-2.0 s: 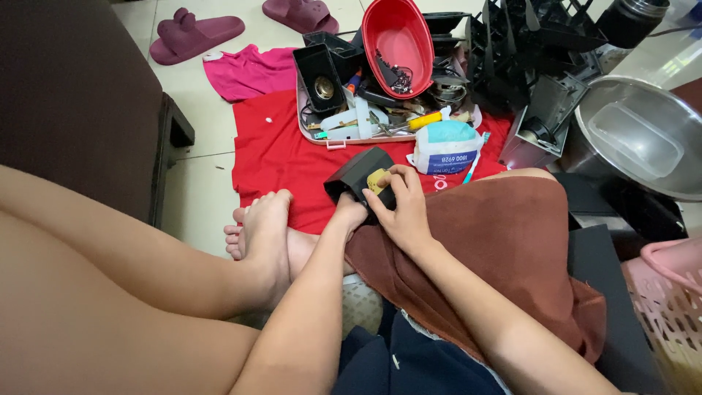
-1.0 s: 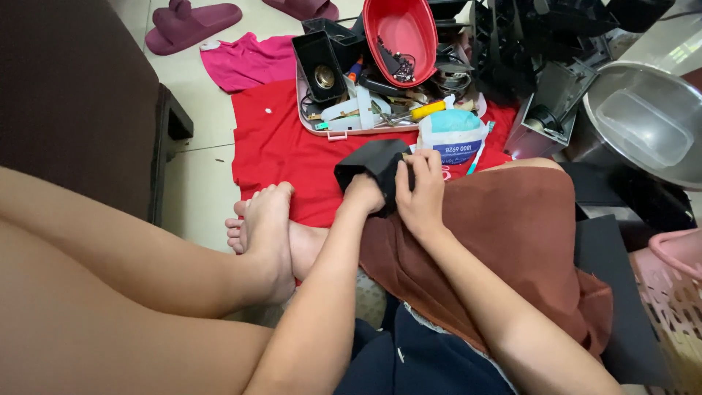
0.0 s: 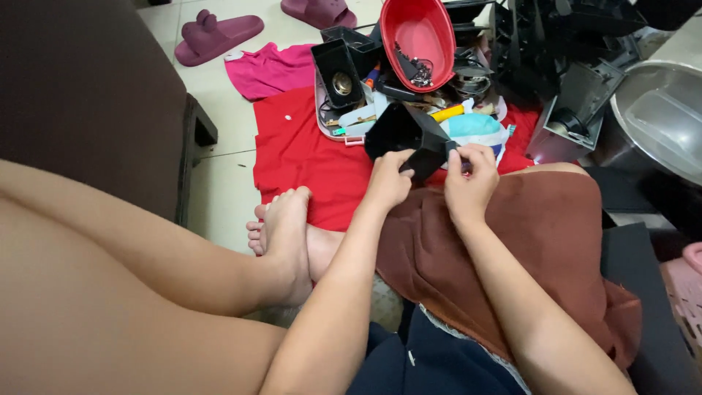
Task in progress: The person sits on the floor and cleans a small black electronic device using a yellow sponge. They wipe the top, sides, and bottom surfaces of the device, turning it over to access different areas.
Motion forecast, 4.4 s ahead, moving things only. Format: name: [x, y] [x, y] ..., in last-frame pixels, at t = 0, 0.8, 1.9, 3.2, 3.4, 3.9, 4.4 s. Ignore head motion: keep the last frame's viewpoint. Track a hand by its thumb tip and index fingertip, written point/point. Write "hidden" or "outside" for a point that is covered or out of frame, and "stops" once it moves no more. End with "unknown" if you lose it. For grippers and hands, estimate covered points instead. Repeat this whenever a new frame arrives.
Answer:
small black speaker housing: [409, 140] [390, 165] stops
yellow sponge: hidden [395, 174] hidden [419, 155] stops
left hand: [411, 172]/[419, 153] [401, 201]/[393, 199] [399, 210]/[399, 203] [411, 198]/[399, 197] [414, 191]/[397, 192] [417, 181]/[397, 187] [418, 181]/[398, 187]
right hand: [452, 152]/[454, 152] [395, 180]/[394, 180] [395, 171]/[395, 172] [413, 164]/[414, 168] stops

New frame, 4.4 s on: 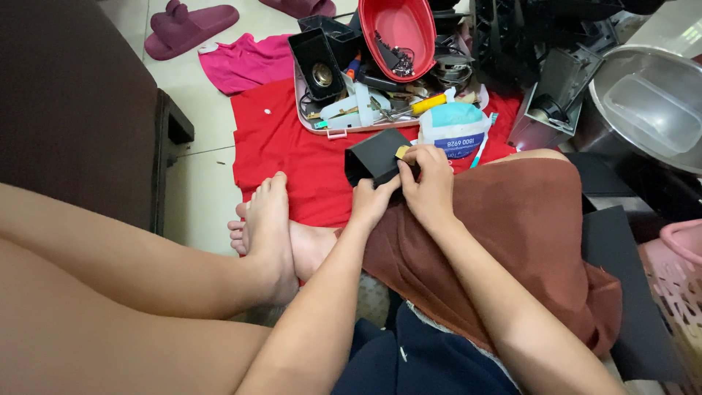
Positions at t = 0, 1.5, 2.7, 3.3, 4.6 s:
yellow sponge: [403, 153] [383, 154] hidden hidden [397, 149]
right hand: [399, 162]/[404, 163] [387, 165]/[382, 160] [415, 158]/[415, 151] [407, 162]/[406, 146] [399, 162]/[396, 152]

